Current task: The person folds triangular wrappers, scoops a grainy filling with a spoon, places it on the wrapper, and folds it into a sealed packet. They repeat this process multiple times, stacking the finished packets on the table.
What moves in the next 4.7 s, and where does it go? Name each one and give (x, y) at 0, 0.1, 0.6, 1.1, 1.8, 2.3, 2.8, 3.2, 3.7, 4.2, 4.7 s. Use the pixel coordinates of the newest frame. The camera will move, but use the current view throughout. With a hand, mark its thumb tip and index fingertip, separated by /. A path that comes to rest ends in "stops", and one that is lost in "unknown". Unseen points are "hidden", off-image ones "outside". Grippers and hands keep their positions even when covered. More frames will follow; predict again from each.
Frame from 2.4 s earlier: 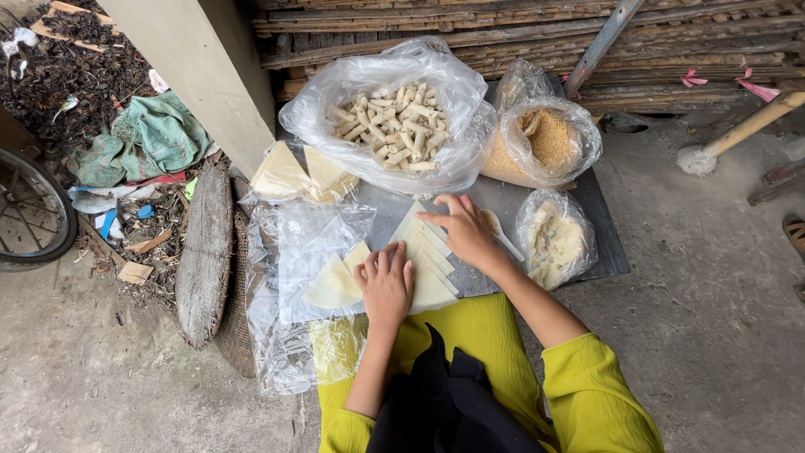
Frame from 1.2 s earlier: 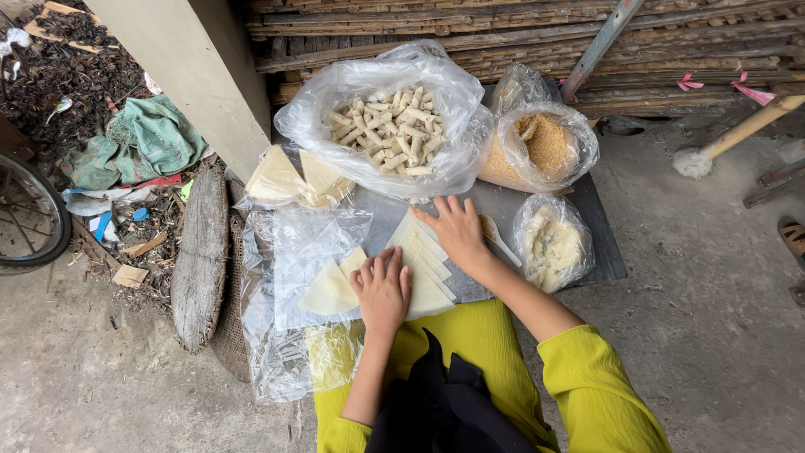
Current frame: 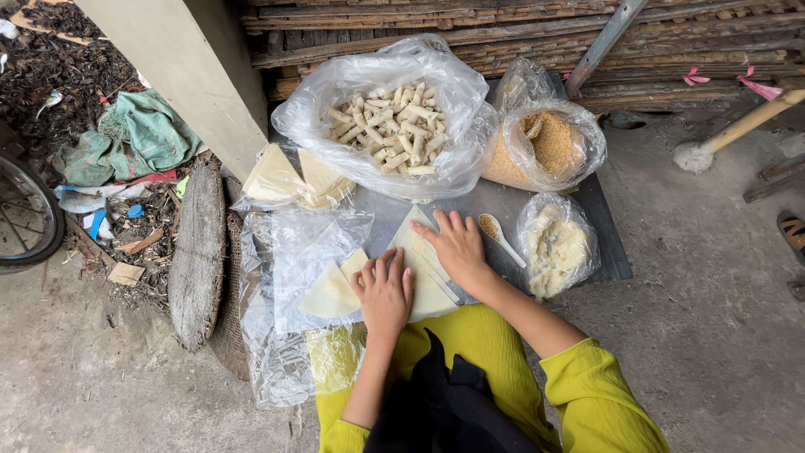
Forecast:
white plastic spoon: (499, 238) (499, 238) (486, 226) (482, 240) (568, 142) (561, 145) (476, 248) (441, 304) (445, 302) (444, 302) (474, 271)
left hand: (408, 269)/(397, 250) (409, 269)/(398, 250) (407, 275)/(402, 261) (419, 338)/(421, 326) (414, 325)/(423, 318) (422, 324)/(411, 319) (424, 322)/(395, 305) (426, 323)/(423, 316) stops
right hand: (441, 237)/(411, 223) (441, 231)/(412, 216) (491, 229)/(491, 213) (494, 256)/(498, 245) (593, 140)/(599, 134) (587, 146)/(587, 148) (499, 249)/(495, 247) (459, 300)/(459, 297) (462, 301)/(463, 294) (462, 301)/(463, 293) (492, 275)/(493, 274)

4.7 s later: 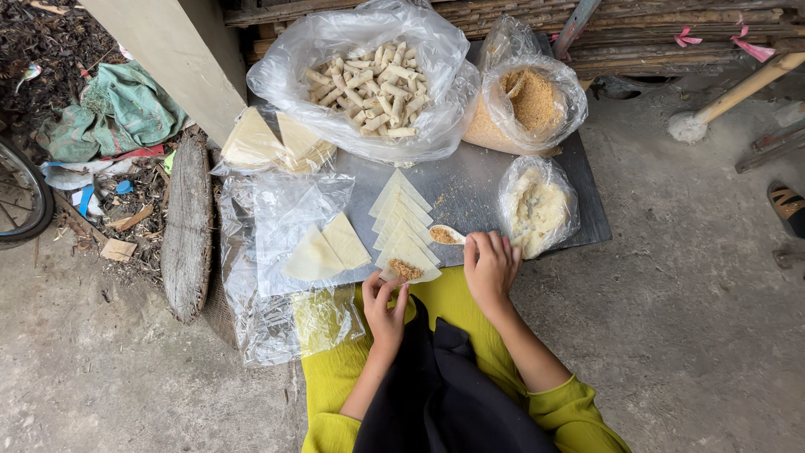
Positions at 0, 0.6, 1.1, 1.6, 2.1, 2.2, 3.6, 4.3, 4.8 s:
white plastic spoon: (452, 235) (470, 223) stops
left hand: (405, 285)/(398, 281) (404, 283)/(398, 278) (408, 283)/(404, 276) (409, 280)/(407, 272) (405, 276)/(400, 270) (402, 271)/(397, 264) (405, 256)/(402, 250) (407, 267)/(403, 259) (406, 266)/(404, 254)
right hand: (469, 239)/(471, 238) (445, 283)/(446, 279) (429, 287)/(431, 261) (420, 281)/(420, 262) (417, 270)/(413, 260) (417, 264)/(415, 255) (414, 251)/(420, 245) (426, 251)/(430, 238) (413, 263)/(416, 256)

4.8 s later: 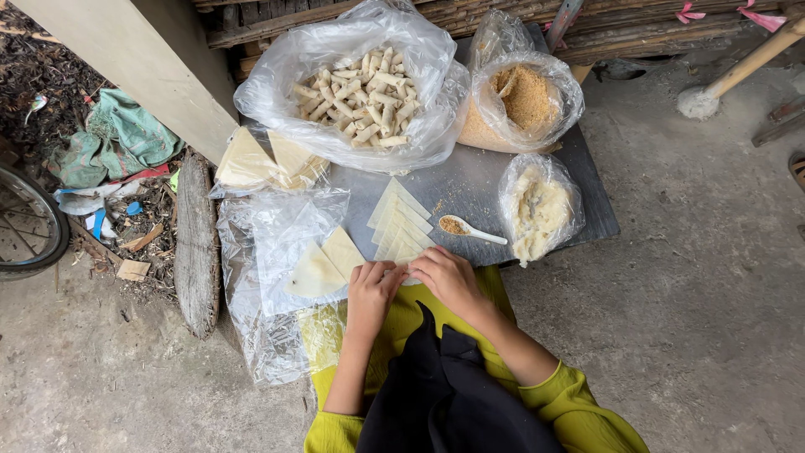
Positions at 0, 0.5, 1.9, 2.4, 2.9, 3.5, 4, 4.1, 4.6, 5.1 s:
triangular pastry wrapper: (405, 267) (405, 263) (405, 258) (404, 256) (403, 256) (400, 247) (397, 246) (397, 245) (400, 235) (398, 245)
left hand: (406, 278)/(402, 265) (406, 273)/(402, 266) (404, 268)/(402, 256) (404, 265)/(401, 255) (403, 263)/(399, 253) (400, 257)/(397, 247) (397, 268)/(391, 258) (397, 276)/(395, 267) (398, 292)/(396, 278) (398, 291)/(396, 283)
right hand: (413, 274)/(415, 266) (414, 274)/(415, 265) (412, 265)/(413, 255) (412, 264)/(411, 249) (411, 260)/(410, 249) (414, 254)/(406, 242) (411, 251)/(404, 236) (411, 253)/(404, 239) (409, 241)/(401, 230) (402, 252)/(405, 239)

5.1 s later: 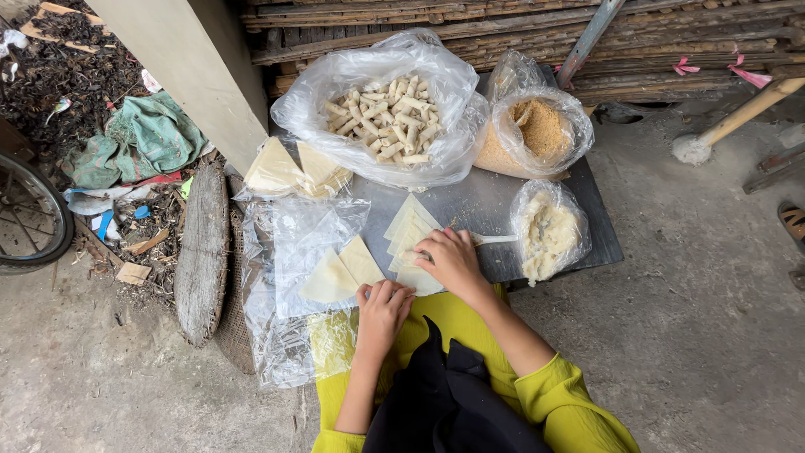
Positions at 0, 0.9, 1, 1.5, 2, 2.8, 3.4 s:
white plastic spoon: (485, 239) (470, 239) (471, 240) (482, 232) (440, 270) (472, 237) (541, 128)
triangular pastry wrapper: (418, 278) (418, 265) (421, 255) (440, 262) (432, 274) stops
left hand: (412, 298)/(410, 289) (408, 287)/(403, 284) (409, 274)/(405, 272) (430, 284)/(429, 278) (420, 297)/(420, 289) stops
right hand: (416, 262)/(419, 250) (479, 237)/(483, 234) (484, 242)/(487, 239) (495, 237)/(494, 234) (457, 276)/(453, 267) (486, 248)/(487, 242) (557, 130)/(548, 128)

